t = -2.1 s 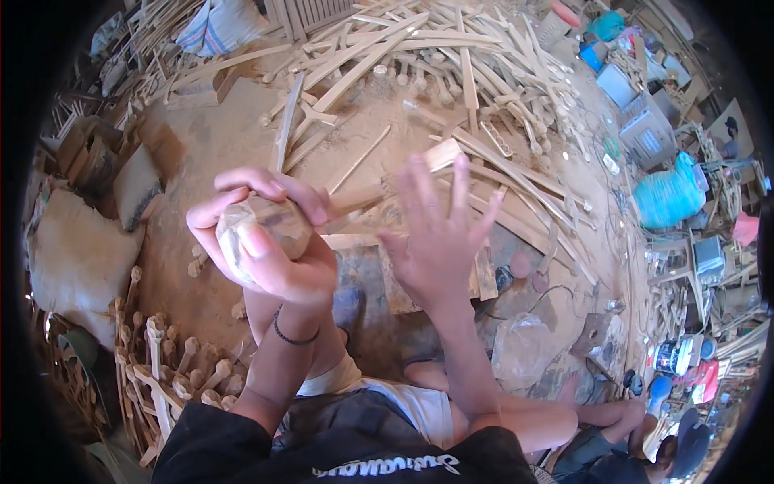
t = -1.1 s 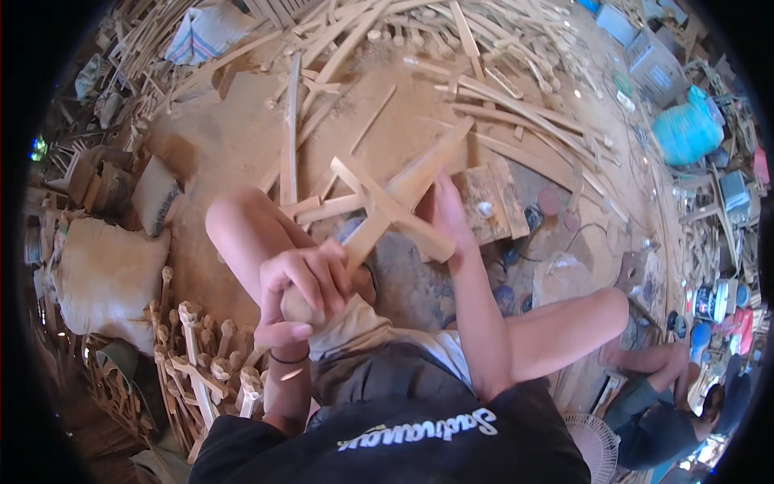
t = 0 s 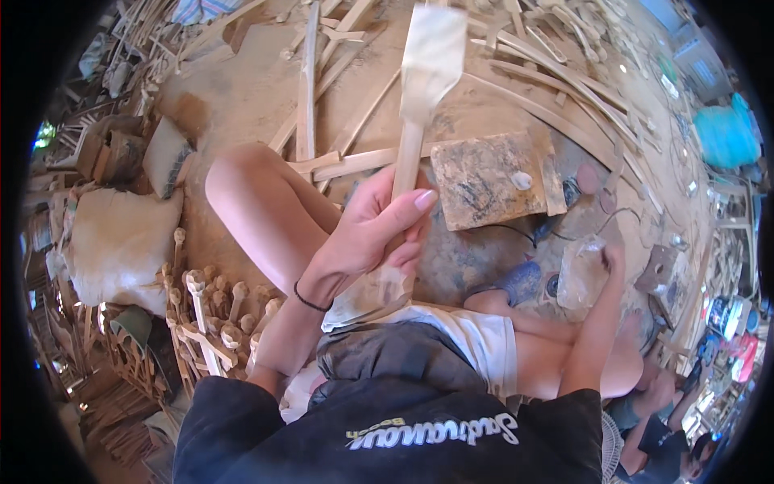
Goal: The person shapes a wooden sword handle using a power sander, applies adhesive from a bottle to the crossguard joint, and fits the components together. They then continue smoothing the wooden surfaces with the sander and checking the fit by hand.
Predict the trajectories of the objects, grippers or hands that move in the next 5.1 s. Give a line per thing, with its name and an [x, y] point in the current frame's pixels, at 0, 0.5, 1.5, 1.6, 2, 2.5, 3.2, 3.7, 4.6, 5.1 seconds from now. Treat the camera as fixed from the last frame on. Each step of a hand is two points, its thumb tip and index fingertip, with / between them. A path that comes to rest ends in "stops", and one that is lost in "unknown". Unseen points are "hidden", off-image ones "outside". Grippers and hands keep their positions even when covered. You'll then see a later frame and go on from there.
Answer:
wooden sword with crossguard: [426, 79] [455, 4] outside outside outside outside outside outside [424, 34] [418, 35]
left hand: [430, 194]/[425, 204] [513, 119]/[478, 110] [479, 40]/[457, 35] [472, 46]/[451, 41] [478, 41]/[453, 32] [461, 41]/[437, 27] [468, 45]/[436, 33] [466, 48]/[432, 28] [471, 46]/[436, 30] [466, 40]/[429, 25]
right hand: [579, 242]/[576, 248] [567, 263]/[570, 261] [597, 223]/[597, 223] [600, 204]/[598, 204] [473, 120]/[477, 94] [431, 163]/[457, 107] [521, 203]/[547, 194] [512, 188]/[520, 179] [491, 181]/[519, 175] [494, 188]/[521, 182]

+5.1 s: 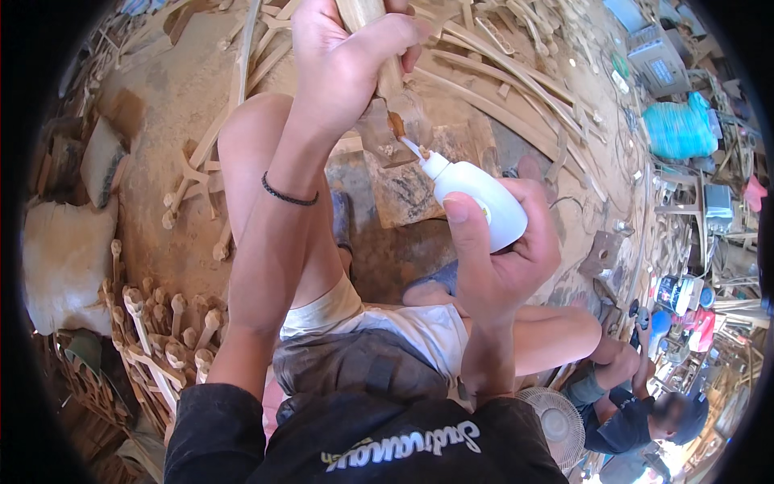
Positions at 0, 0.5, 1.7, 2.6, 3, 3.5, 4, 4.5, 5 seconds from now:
wooden sword with crossguard: [363, 15] [373, 58] outside [303, 1] outside outside outside outside outside
white glue bottle: [475, 202] [474, 212] [457, 174] stops
left hand: [422, 21]/[377, 2] [404, 8]/[361, 2] [336, 3]/[332, 25] [344, 17]/[312, 33] [338, 12]/[303, 29] [310, 5]/[280, 28] [327, 29]/[320, 35] [337, 8]/[312, 17] [352, 13]/[330, 30]
right hand: [443, 198]/[476, 190] [450, 212]/[469, 206] [522, 242]/[523, 247] [518, 246]/[522, 254] [521, 247]/[524, 255] [525, 245]/[527, 251] [512, 253]/[514, 258] [519, 246]/[520, 253] [517, 248]/[520, 251]

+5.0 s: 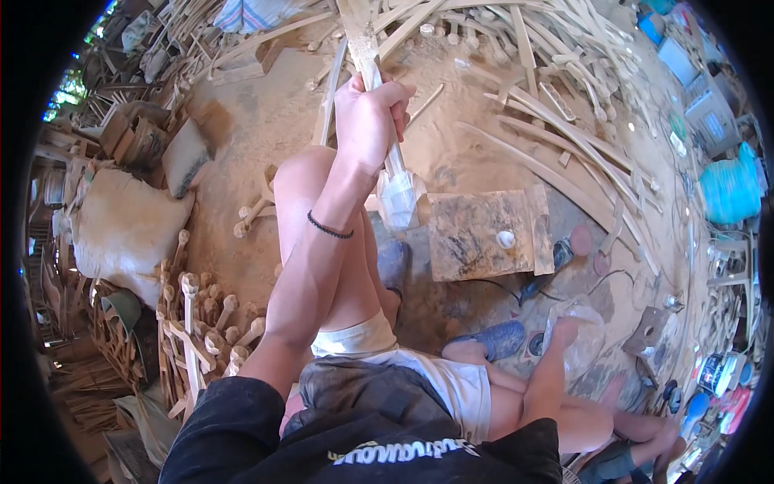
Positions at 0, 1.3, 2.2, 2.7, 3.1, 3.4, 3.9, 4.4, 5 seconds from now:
wooden sword with crossguard: [364, 51] [351, 51] [394, 58] [380, 56] [376, 56] [381, 57] [385, 57] [375, 55] [362, 62]
white glue bottle: [505, 238] [505, 238] [505, 238] [505, 238] [505, 238] [505, 238] [505, 238] [505, 238] [491, 229]
left hand: [408, 87]/[389, 102] [369, 77]/[349, 91] [432, 92]/[420, 101] [416, 89]/[406, 102] [415, 90]/[404, 99] [417, 94]/[404, 103] [422, 90]/[407, 98] [408, 89]/[399, 97] [403, 88]/[394, 95]
right hand: [562, 320]/[565, 324] [555, 320]/[556, 325] [541, 239]/[547, 229] [430, 224]/[415, 187] [419, 221]/[419, 178] [416, 250]/[418, 212] [453, 273]/[482, 236] [541, 246]/[555, 238] [474, 229]/[484, 224]

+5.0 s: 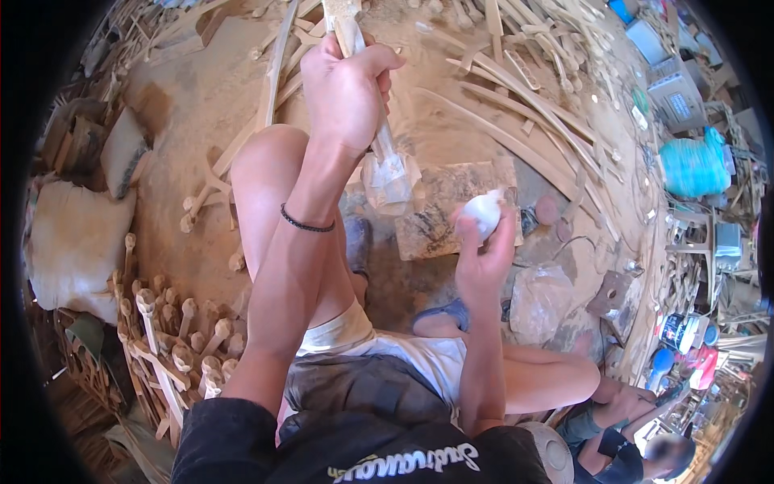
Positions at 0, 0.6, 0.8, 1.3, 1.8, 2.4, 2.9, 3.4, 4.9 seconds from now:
wooden sword with crossguard: [343, 22] [356, 23] [354, 24] [355, 24] [358, 26] [361, 27] [338, 11] [364, 13] [501, 62]
white glue bottle: [481, 215] [452, 244] [453, 247] [457, 257] [460, 262] [461, 264] [515, 227] [493, 227] hidden
left hand: [394, 56]/[382, 64] [402, 53]/[387, 60] [402, 53]/[386, 61] [400, 48]/[387, 57] [405, 52]/[393, 64] [405, 54]/[393, 70] [392, 44]/[362, 66] [388, 52]/[350, 76] [532, 101]/outside
right hand: [464, 217]/[472, 210] [423, 245]/[453, 235] [425, 247]/[456, 243] [427, 257]/[458, 253] [431, 262]/[458, 254] [432, 264]/[459, 253] [512, 231]/[514, 224] [484, 230]/[496, 225] [507, 201]/[523, 185]

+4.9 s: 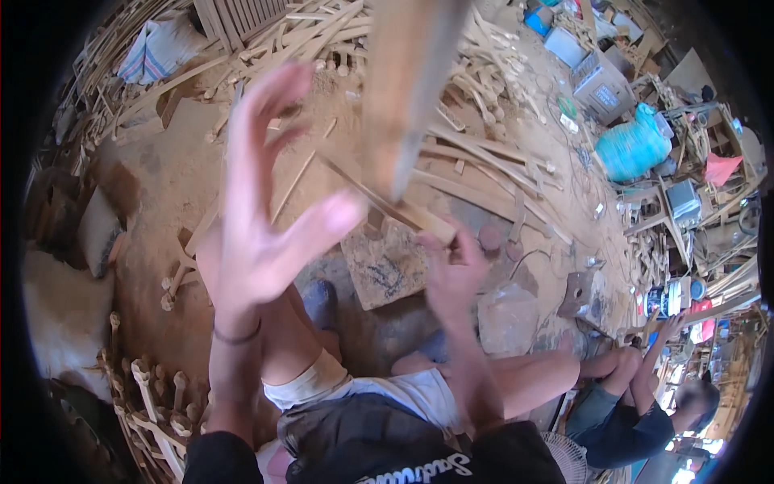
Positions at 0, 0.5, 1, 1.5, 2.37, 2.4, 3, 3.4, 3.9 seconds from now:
wooden sword with crossguard: [399, 127] [351, 143] [359, 161] [327, 126] [417, 141] [418, 145] [425, 160] [430, 173] [416, 182]
white glue bottle: hidden [438, 261] [438, 261] [438, 261] [438, 261] [438, 261] [438, 261] [439, 264] [437, 283]
left hand: [349, 177]/[322, 86] [385, 191]/[387, 169] [342, 165]/[358, 175] [314, 120]/[338, 152] [411, 113]/[462, 140] [415, 114]/[466, 142] [422, 117]/[461, 140] [399, 137]/[449, 161] [406, 140]/[465, 157]
right hand: [425, 235]/[438, 219] [412, 293]/[412, 285] [421, 196]/[426, 196] [401, 198]/[401, 200] [425, 229]/[425, 224] [418, 238]/[416, 229] [392, 298]/[400, 262] [434, 275]/[446, 267] [429, 289]/[438, 280]

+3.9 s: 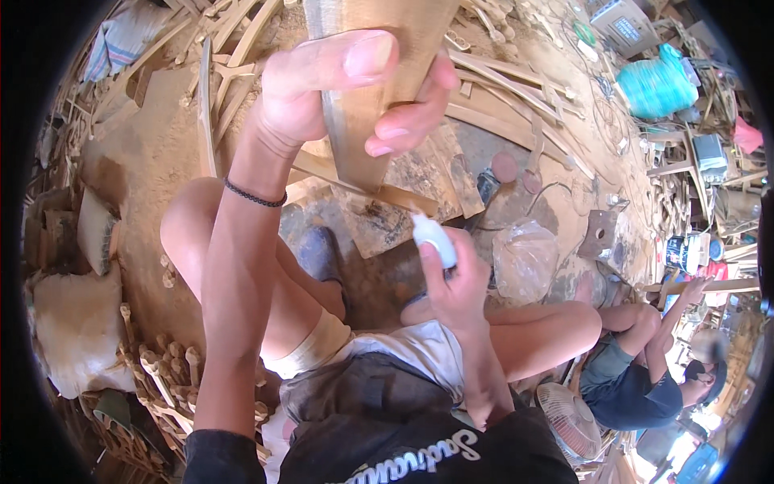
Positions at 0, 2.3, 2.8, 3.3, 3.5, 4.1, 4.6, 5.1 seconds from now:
wooden sword with crossguard: [363, 115] hidden [365, 152] [377, 134] [372, 133] [370, 126] [344, 131] [357, 151]
white glue bottle: [433, 241] [486, 244] stops
angle grinder with sanding disc: [486, 188] [486, 188] [486, 188] [486, 188] [486, 188] [486, 188] [502, 216] [576, 283]
right hand: [426, 245]/[437, 232] [475, 302]/[481, 303] [496, 267]/[504, 268] [392, 210]/[425, 171] [381, 225]/[407, 177] [494, 211]/[498, 215] [492, 209]/[488, 207] [610, 252]/[587, 215]

